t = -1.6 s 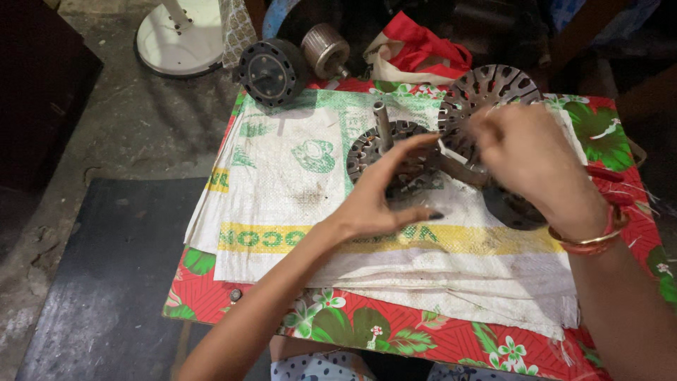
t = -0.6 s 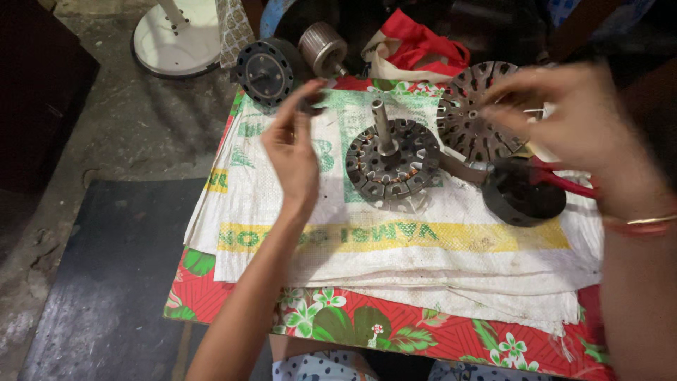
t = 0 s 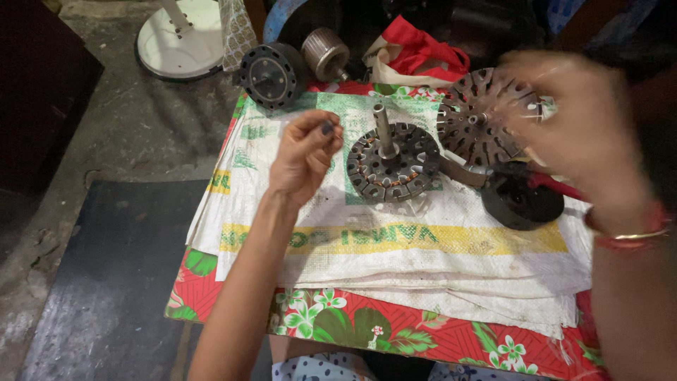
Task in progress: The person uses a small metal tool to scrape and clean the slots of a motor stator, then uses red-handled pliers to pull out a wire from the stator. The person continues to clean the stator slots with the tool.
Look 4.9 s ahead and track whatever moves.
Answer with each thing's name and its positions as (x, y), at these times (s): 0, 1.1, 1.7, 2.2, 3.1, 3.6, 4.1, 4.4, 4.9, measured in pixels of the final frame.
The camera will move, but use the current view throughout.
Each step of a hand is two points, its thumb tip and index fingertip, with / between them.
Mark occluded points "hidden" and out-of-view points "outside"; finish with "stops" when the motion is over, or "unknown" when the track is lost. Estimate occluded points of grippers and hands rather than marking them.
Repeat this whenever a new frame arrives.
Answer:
thin copper wire: hidden (419, 158) (410, 157) (400, 166) (383, 185) (391, 185) (399, 185) (387, 176) (425, 178)
left hand: (326, 129)/(326, 118) (354, 132)/(362, 105) (392, 161)/(388, 151) (372, 145)/(360, 171) (375, 176)/(348, 190) (213, 111)/(224, 129) (374, 162)/(385, 129) (370, 164)/(371, 169) (311, 164)/(282, 167)
right hand: (512, 115)/(522, 88) (427, 164)/(426, 159) (428, 156)/(430, 147) (570, 101)/(575, 73) (385, 183)/(375, 135) (485, 116)/(490, 108) (406, 192)/(408, 190) (407, 188)/(400, 183) (435, 186)/(427, 184)

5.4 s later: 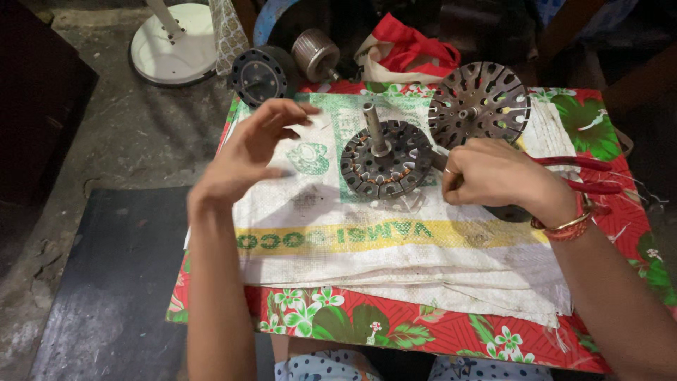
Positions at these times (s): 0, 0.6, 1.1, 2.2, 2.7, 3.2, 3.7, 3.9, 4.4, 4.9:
thin copper wire: (412, 172) (413, 168) (412, 161) (413, 152) (406, 161) (406, 165) (428, 159) stops
left hand: (297, 175)/(306, 123) (396, 181)/(399, 172) (412, 199)/(414, 183) (406, 168)/(398, 141) (410, 170)/(410, 142) (413, 176)/(415, 145) (398, 169)/(406, 156) (397, 165)/(404, 152) (399, 162)/(405, 149) (397, 173)/(409, 156)
right hand: (448, 199)/(443, 192) (426, 165)/(421, 160) (421, 156)/(418, 148) (422, 156)/(413, 150) (416, 158)/(406, 154) (414, 165)/(405, 162) (443, 172)/(438, 160) (448, 168)/(445, 157) (444, 165)/(444, 157) (440, 173)/(437, 167)

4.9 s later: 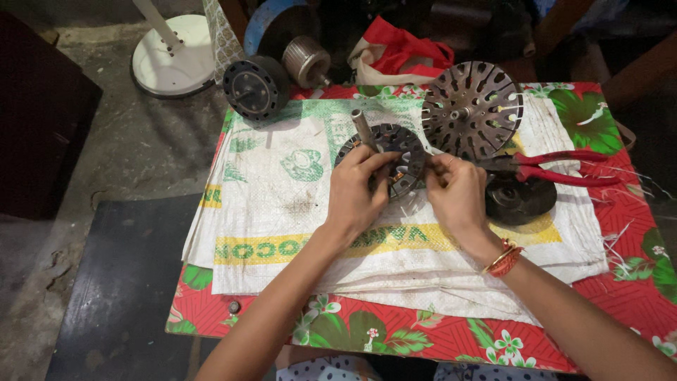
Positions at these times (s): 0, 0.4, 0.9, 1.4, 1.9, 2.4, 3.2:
thin copper wire: (420, 158) (412, 187) (417, 186) (412, 176) (407, 167) (420, 154) (423, 159)
right hand: (430, 171)/(427, 165) (420, 193)/(416, 185) (430, 182)/(422, 181) (437, 176)/(417, 174) (427, 184)/(404, 166) (430, 158)/(417, 150) (431, 167)/(429, 162)

